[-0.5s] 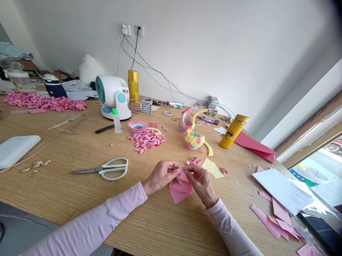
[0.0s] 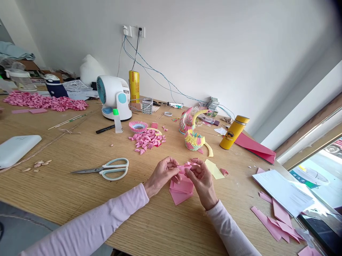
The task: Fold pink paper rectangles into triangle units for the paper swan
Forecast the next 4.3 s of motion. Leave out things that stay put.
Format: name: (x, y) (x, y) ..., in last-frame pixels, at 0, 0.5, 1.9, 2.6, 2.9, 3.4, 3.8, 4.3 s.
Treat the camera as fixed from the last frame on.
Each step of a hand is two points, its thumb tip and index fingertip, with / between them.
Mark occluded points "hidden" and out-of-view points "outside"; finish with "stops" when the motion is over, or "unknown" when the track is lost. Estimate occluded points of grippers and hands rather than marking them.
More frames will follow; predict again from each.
left hand: (183, 168)/(179, 166) (184, 167)/(184, 171) stops
right hand: (187, 169)/(191, 162) (183, 172)/(186, 166) (186, 171)/(183, 172) (186, 170)/(182, 172) (186, 170)/(182, 171) (185, 169)/(183, 175) stops

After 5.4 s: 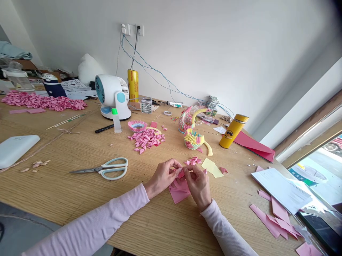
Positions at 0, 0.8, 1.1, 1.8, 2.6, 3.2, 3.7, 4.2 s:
right hand: (184, 169)/(182, 173) (184, 170)/(182, 171) (184, 169)/(182, 171) (181, 172)/(180, 173) (185, 168)/(184, 168) (185, 169)/(181, 164) stops

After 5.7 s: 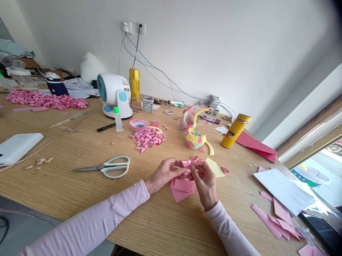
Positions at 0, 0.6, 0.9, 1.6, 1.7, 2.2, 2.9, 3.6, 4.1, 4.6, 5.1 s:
pink paper folded into a triangle unit: (186, 166) (184, 167) (183, 168) (183, 170) (184, 169) (186, 167) (182, 169) (184, 168) (186, 173) (185, 169) (185, 170)
left hand: (187, 167)/(187, 164) (187, 171)/(189, 173) (185, 175)/(187, 176) (184, 173)/(188, 178) (186, 171)/(189, 177) (187, 168)/(188, 171) (185, 166)/(186, 166) (184, 167)/(184, 169) (188, 173)/(184, 181) (186, 171)/(187, 172) (185, 172)/(186, 173)
right hand: (191, 166)/(192, 167) (185, 167)/(185, 170) (184, 169)/(184, 174) (186, 171)/(184, 172) (187, 171)/(185, 172) (188, 168)/(187, 171) (184, 169)/(184, 173) (186, 169)/(187, 169) (188, 168)/(187, 167) (185, 171)/(185, 167) (187, 173)/(184, 171)

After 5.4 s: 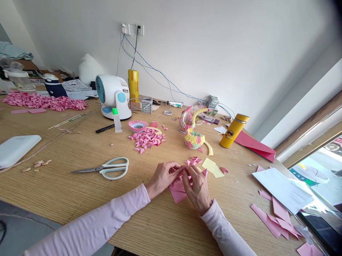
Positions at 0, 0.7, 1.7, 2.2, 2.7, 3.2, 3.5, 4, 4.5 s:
right hand: (185, 172)/(179, 171) (186, 169)/(181, 165) (189, 168)/(184, 163) (186, 169)/(183, 164) (188, 168)/(185, 163) stops

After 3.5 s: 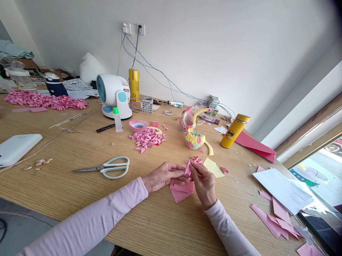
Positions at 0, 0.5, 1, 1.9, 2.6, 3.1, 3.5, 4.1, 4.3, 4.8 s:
left hand: (186, 173)/(189, 172) (186, 172)/(189, 172) (185, 172)/(188, 173) (187, 173)/(187, 175) (186, 172)/(186, 174) (186, 171)/(186, 173) (186, 172)/(186, 172) (185, 176)/(183, 179) stops
right hand: (190, 167)/(187, 162) (190, 168)/(187, 163) (190, 169)/(186, 163) (188, 171)/(183, 164) (187, 172)/(182, 169) (188, 171)/(188, 166) (187, 172)/(186, 173) (185, 176)/(184, 179) (186, 176)/(184, 179) (188, 176)/(187, 181)

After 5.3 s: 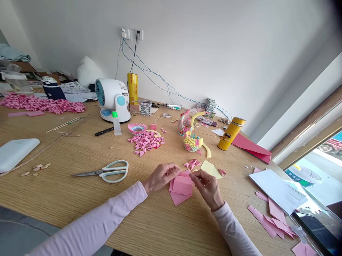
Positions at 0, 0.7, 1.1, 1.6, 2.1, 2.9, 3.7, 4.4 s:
pink paper folded into a triangle unit: (190, 174) (204, 160) stops
pink paper rectangle: (182, 185) (183, 183) (187, 174) (187, 174) (186, 176) (183, 175) (183, 174) (189, 171)
left hand: (181, 170)/(180, 177) (182, 193)/(177, 177) (184, 176)/(179, 175) (183, 172)/(185, 174) (180, 165)/(184, 174) (184, 173)/(183, 177) (186, 172)/(184, 173) (184, 172)/(185, 172)
right hand: (193, 173)/(192, 176) (190, 180)/(195, 186) (195, 173)/(198, 179) (191, 175)/(192, 179) (193, 175)/(193, 181) (192, 172)/(191, 166) (183, 177)/(187, 185) (192, 170)/(192, 175)

